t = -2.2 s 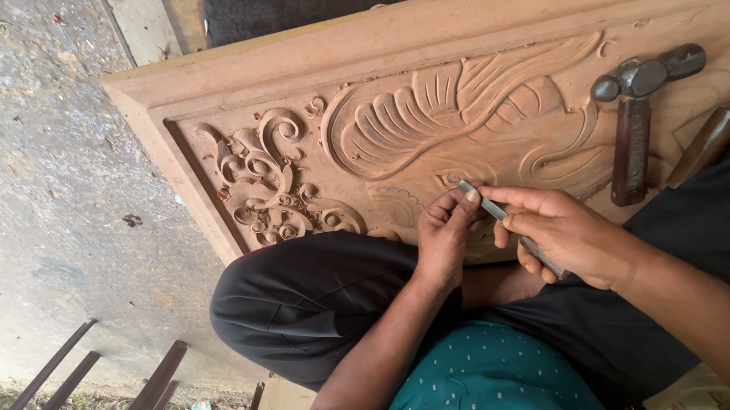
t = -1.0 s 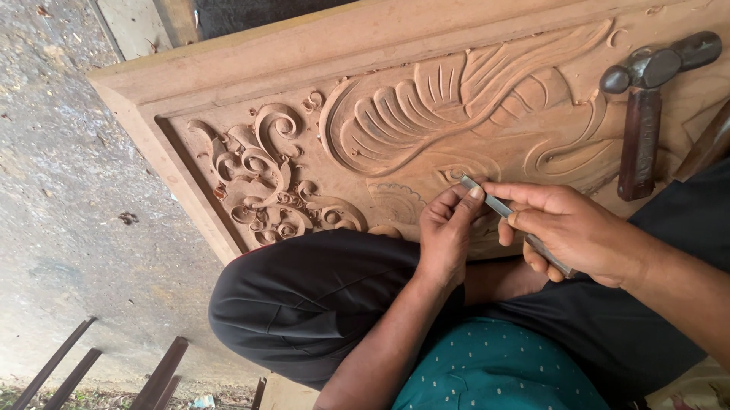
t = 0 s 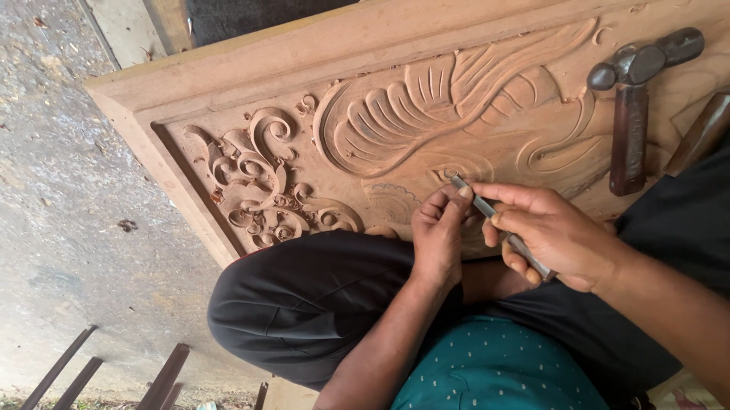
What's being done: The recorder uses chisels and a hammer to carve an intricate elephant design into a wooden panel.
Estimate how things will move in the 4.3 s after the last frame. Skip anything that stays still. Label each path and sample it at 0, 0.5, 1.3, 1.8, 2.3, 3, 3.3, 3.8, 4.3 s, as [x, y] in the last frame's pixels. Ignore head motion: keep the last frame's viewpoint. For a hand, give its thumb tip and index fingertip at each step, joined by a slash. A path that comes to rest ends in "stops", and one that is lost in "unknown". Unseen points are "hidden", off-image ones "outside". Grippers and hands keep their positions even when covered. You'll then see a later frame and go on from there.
left hand: [465, 190]/[475, 188] [462, 188]/[474, 186] [450, 188]/[468, 185] [462, 186]/[471, 182] [460, 184]/[470, 182] [454, 183]/[468, 181] [459, 184]/[467, 177] stops
right hand: [494, 212]/[472, 191] [490, 216]/[468, 186] [515, 222]/[491, 187] [495, 218]/[474, 187] [494, 210]/[474, 186] [507, 211]/[479, 177] [496, 212]/[473, 185] [497, 208]/[474, 185] [493, 208]/[469, 187]

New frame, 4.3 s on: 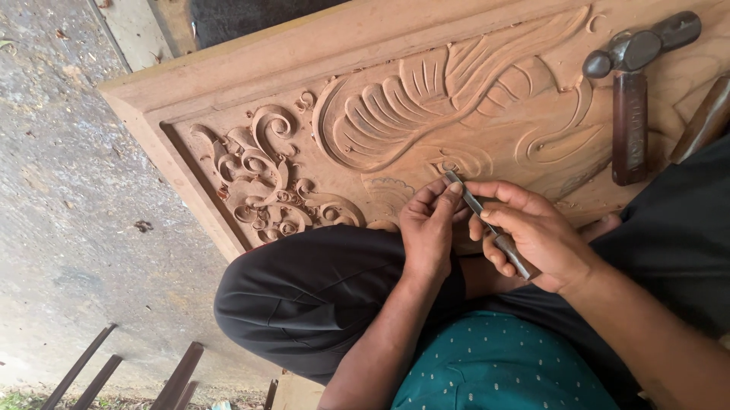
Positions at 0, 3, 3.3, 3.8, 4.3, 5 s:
chisel with dark brown handle: [490, 224] [479, 221] [452, 239] [353, 209] [358, 202] [376, 186]
left hand: [454, 186]/[460, 180] outside [443, 255]/[455, 223] [382, 203]/[369, 198] [387, 184]/[381, 178] [403, 172]/[398, 171]
right hand: [489, 210]/[466, 190] [483, 211]/[462, 199] [465, 246]/[447, 236] [468, 192]/[448, 176] [460, 201]/[430, 179] [499, 205]/[484, 178]

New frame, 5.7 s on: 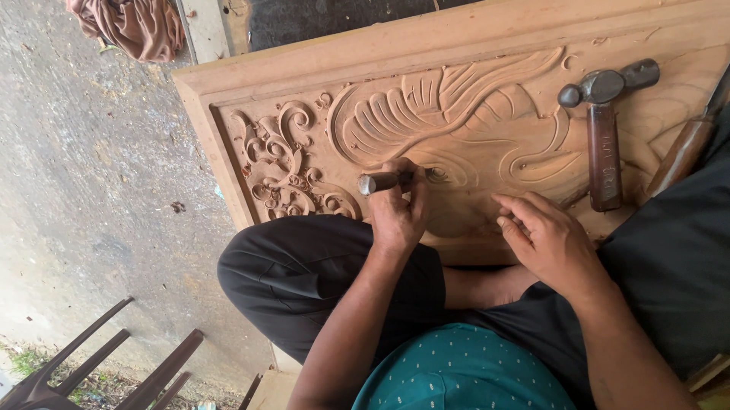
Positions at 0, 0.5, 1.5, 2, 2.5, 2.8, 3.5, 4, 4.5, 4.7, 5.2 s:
chisel with dark brown handle: [398, 178] [399, 177] hidden hidden hidden hidden hidden hidden [560, 194] [494, 218] [459, 229]
left hand: [418, 173]/[415, 168] [420, 173]/[416, 166] [439, 163]/[420, 129] [441, 172]/[428, 142] [428, 207]/[422, 186] [431, 215]/[426, 196] [454, 215]/[453, 194] [467, 223]/[469, 203] [431, 215]/[428, 171] [437, 228]/[442, 198] [444, 191]/[443, 188]
right hand: [503, 220]/[496, 196] [493, 219]/[487, 192] [341, 196]/[346, 186] [319, 191]/[359, 186] [289, 211]/[341, 201] [284, 210]/[333, 200] [321, 179]/[366, 183] [396, 174]/[390, 151] [562, 214]/[547, 190] [500, 216]/[480, 207] [466, 223]/[454, 198]

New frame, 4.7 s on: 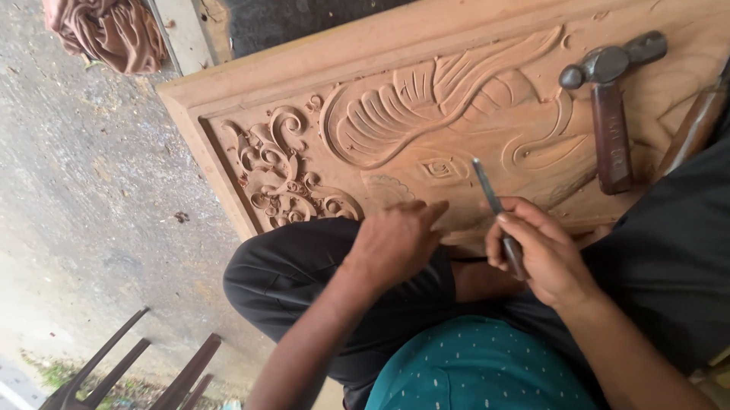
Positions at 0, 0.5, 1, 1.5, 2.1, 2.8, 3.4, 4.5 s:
chisel with dark brown handle: [500, 219] [465, 232] [459, 230] [445, 229] [440, 230] [524, 235] [508, 213] [440, 241]
left hand: [441, 234]/[444, 202] [446, 194]/[445, 190] [446, 191]/[443, 186] [441, 187]/[444, 188] [445, 186]/[452, 192] [430, 206]/[430, 200] [462, 261]/[484, 224] [434, 208]/[434, 204]
right hand: [506, 216]/[485, 207] [471, 226]/[457, 199] [464, 221]/[450, 197] [444, 219]/[443, 196] [444, 213]/[444, 194] [525, 229]/[514, 213] [513, 221]/[491, 211] [448, 229]/[438, 242]

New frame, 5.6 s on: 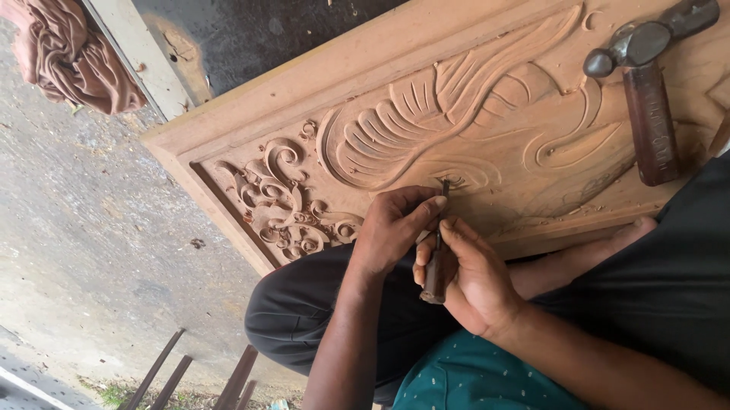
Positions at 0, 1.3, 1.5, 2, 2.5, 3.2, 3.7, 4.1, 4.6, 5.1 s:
chisel with dark brown handle: [439, 241] [523, 230] [534, 220] [514, 239] outside outside hidden hidden hidden hidden
left hand: [438, 200]/[445, 200] [429, 256]/[425, 200] [468, 285]/[496, 252] [440, 252]/[444, 243] [421, 211]/[406, 161] [444, 196]/[413, 146] [443, 193]/[437, 158] [446, 211]/[428, 175] [474, 189]/[363, 126] [477, 184]/[364, 127]
right hand: [449, 224]/[435, 231] [530, 229]/[510, 225] [539, 229]/[518, 217] [522, 257]/[506, 219] outside outside outside unknown

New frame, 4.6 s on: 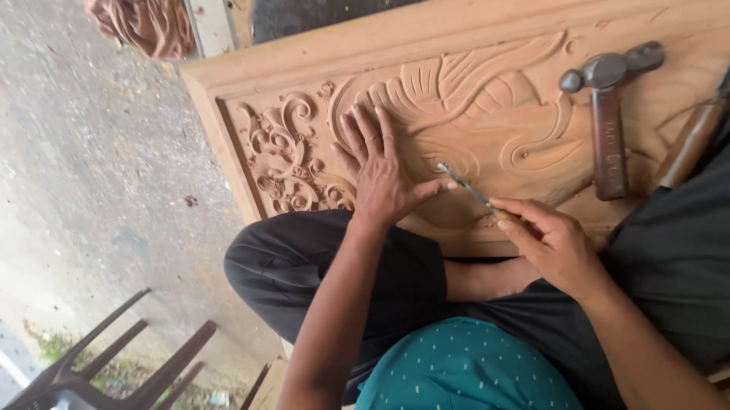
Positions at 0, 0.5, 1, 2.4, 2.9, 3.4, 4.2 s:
narrow chisel with light wooden handle: [490, 206] [493, 206] [493, 205] [477, 216] [497, 226] [480, 230] [477, 228]
left hand: [455, 187]/[376, 109] [459, 184]/[377, 112] [460, 183]/[376, 112] [454, 185]/[380, 114] [412, 161]/[397, 140] [455, 186]/[470, 188] [457, 184]/[472, 185]
right hand: [503, 228]/[493, 202] [504, 224]/[498, 200] [502, 223]/[495, 200] [483, 233]/[479, 212] [509, 229]/[497, 223] [482, 228]/[469, 198] [480, 228]/[467, 198]

